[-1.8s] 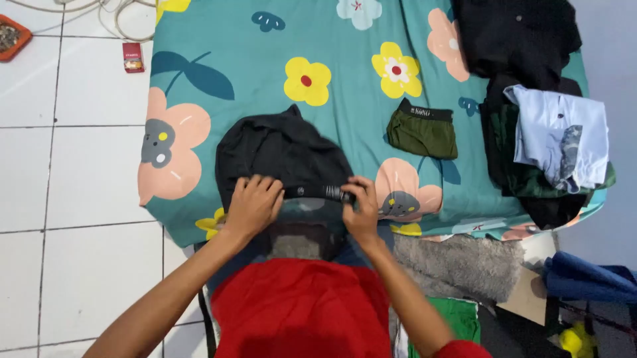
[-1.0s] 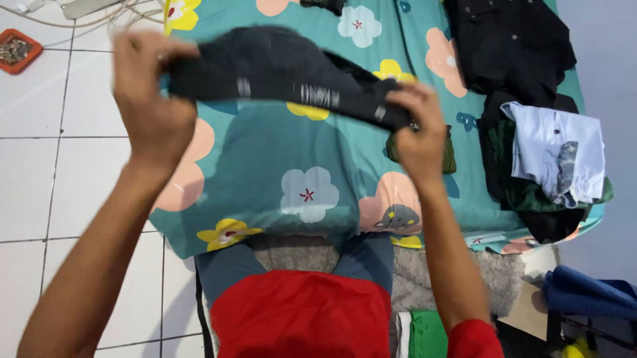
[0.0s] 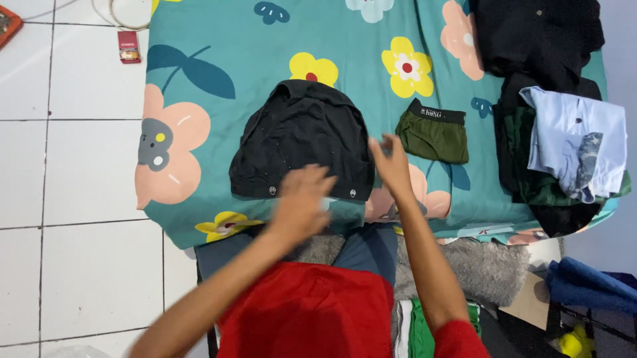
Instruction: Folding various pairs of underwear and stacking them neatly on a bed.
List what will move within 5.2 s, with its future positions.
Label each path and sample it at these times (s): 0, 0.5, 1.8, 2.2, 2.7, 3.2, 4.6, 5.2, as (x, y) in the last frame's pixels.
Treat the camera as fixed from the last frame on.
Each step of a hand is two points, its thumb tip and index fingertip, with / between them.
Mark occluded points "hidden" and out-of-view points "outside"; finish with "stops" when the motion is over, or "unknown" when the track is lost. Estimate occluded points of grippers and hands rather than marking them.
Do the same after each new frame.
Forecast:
black briefs: (302, 137) (279, 140) (272, 127) (276, 124) (369, 139) (437, 130) stops
left hand: (326, 209)/(332, 177) (311, 189)/(308, 175) (255, 132)/(234, 125) (283, 172)/(277, 132) (360, 189)/(361, 148) (302, 201)/(304, 178) (279, 162)/(285, 153) (281, 168)/(285, 153)
right hand: (368, 140)/(382, 136) (317, 74)/(322, 80) (290, 120)/(307, 104) (275, 130)/(296, 129) (391, 152)/(392, 149) (478, 156)/(482, 152) (446, 118)/(472, 98) (350, 27)/(363, 15)

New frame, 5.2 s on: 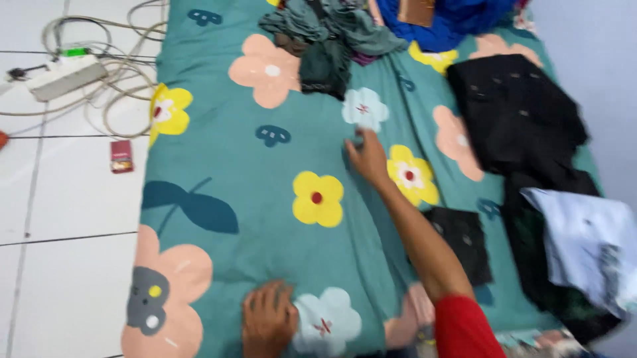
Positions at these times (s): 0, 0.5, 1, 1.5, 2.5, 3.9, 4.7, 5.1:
dark green briefs: (324, 68) (330, 87) (336, 340) outside (355, 314) (287, 276) (260, 275) (273, 314)
left hand: (288, 304)/(291, 286) (291, 303)/(291, 287) outside/(334, 352) outside (221, 339)/(257, 348) (347, 328)/(336, 294) outside/(244, 337) (254, 354)/outside
right hand: (350, 142)/(360, 130) (336, 137)/(337, 145) outside outside (481, 306)/(456, 281) (306, 195)/(316, 199) (307, 335)/(278, 316) (295, 342)/(293, 335)

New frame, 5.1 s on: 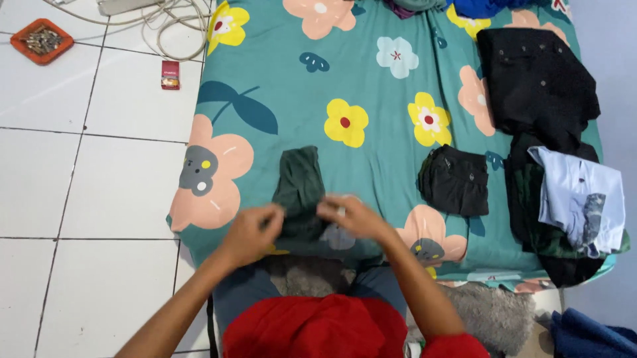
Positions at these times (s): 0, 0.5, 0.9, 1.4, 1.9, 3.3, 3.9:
dark green briefs: (301, 194) (301, 170) (300, 161) (340, 240) (346, 247) (450, 180) (441, 174)
left hand: (283, 218)/(281, 227) (281, 171)/(263, 147) (313, 198)/(321, 174) (357, 212)/(359, 211) (340, 245)/(328, 226) (291, 194)/(296, 186) (286, 108)/(291, 99)
right hand: (318, 211)/(315, 211) (317, 155)/(337, 137) (319, 207)/(329, 174) (361, 236)/(355, 217) (380, 280)/(346, 250) (450, 160)/(465, 149) (440, 167)/(462, 148)

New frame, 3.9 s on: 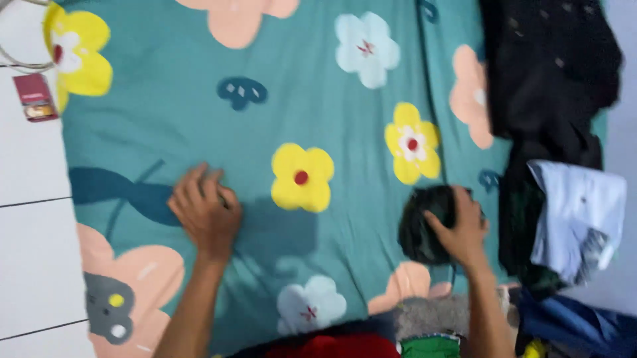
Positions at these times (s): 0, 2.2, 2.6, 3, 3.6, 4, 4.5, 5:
dark green briefs: (428, 224) hidden hidden hidden (446, 230) stops
grey-green briefs with black waistband: (393, 36) (393, 36) (393, 36) (393, 36) (354, 177) (357, 200) (336, 207) (318, 250)
teal-grey briefs with black waistband: hidden outside (230, 53) (227, 60) (206, 171) (252, 230) (222, 204) (225, 112)
brown briefs: hidden outside (287, 75) (280, 93) (268, 197) (283, 248) (289, 228) (293, 193)
purple briefs: hidden outside (322, 133) (322, 133) (322, 133) (342, 139) (282, 152) (296, 145)
left hand: (216, 188)/(220, 175) (221, 202)/(221, 199) (213, 199)/(222, 194) (218, 190)/(220, 177) (208, 200)/(186, 191) (261, 223)/(240, 211) (258, 229)/(235, 184) (271, 165)/(236, 112)
right hand: (427, 215)/(454, 186) outside outside (211, 20)/(231, 40) (224, 149)/(218, 145) (289, 192)/(289, 189) (294, 170)/(290, 161) (300, 252)/(333, 207)

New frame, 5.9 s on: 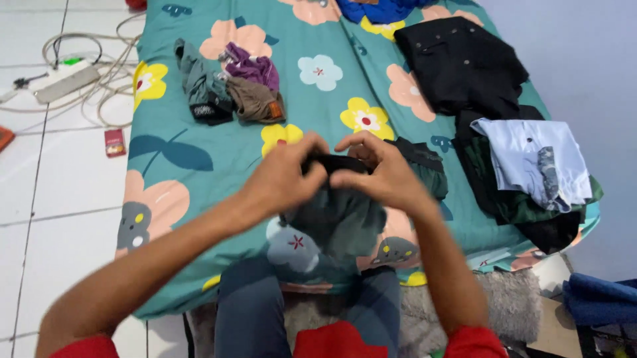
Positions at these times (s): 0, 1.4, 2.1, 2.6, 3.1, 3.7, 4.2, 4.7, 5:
grey-green briefs with black waistband: (336, 211) (252, 159) (299, 177) (303, 172) (289, 110) (287, 184) (285, 188) (258, 188) (257, 183)
left hand: (320, 169)/(326, 157) (323, 17)/(332, 29) (248, 237)/(258, 221) (234, 168)/(248, 163) (173, 96)/(207, 85) (305, 242)/(303, 221) (343, 228)/(342, 221) (229, 224)/(221, 216) (220, 243)/(236, 210)
right hand: (333, 180)/(335, 149) (259, 210)/(253, 199) (291, 241)/(288, 211) (374, 172)/(359, 157) (392, 114)/(388, 108) (337, 176)/(341, 171) (319, 145)/(329, 152) (252, 125)/(258, 133) (295, 203)/(276, 182)

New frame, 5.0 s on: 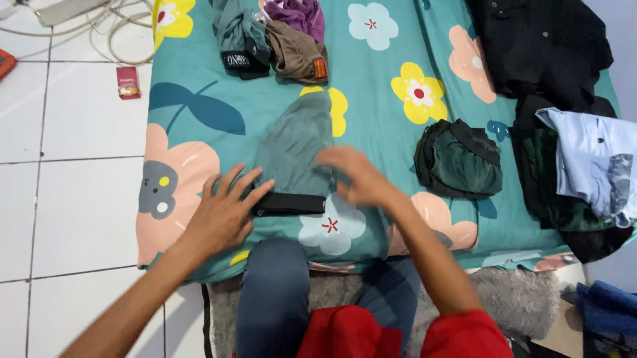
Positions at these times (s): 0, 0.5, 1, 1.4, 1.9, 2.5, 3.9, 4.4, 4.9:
grey-green briefs with black waistband: (294, 154) (302, 192) (340, 192) (324, 161) (330, 198) (347, 213) (485, 166) stops
brown briefs: (297, 55) (297, 55) (297, 55) (297, 55) (297, 55) (297, 55) (297, 55) (297, 46) (373, 138)
left hand: (249, 216)/(270, 184) (280, 237)/(284, 210) (300, 153)/(299, 137) (305, 122)/(302, 114) (285, 204)/(305, 192) (335, 209)/(342, 203) (287, 170)/(292, 168) (306, 93)/(311, 61) (382, 143)/(376, 130)
right hand: (333, 182)/(317, 157) (331, 211)/(327, 204) (389, 124)/(376, 118) (349, 128)/(352, 125) (384, 189)/(373, 183) (350, 222)/(350, 198) (530, 159)/(558, 142) (427, 147)/(449, 127) (390, 167)/(404, 123)

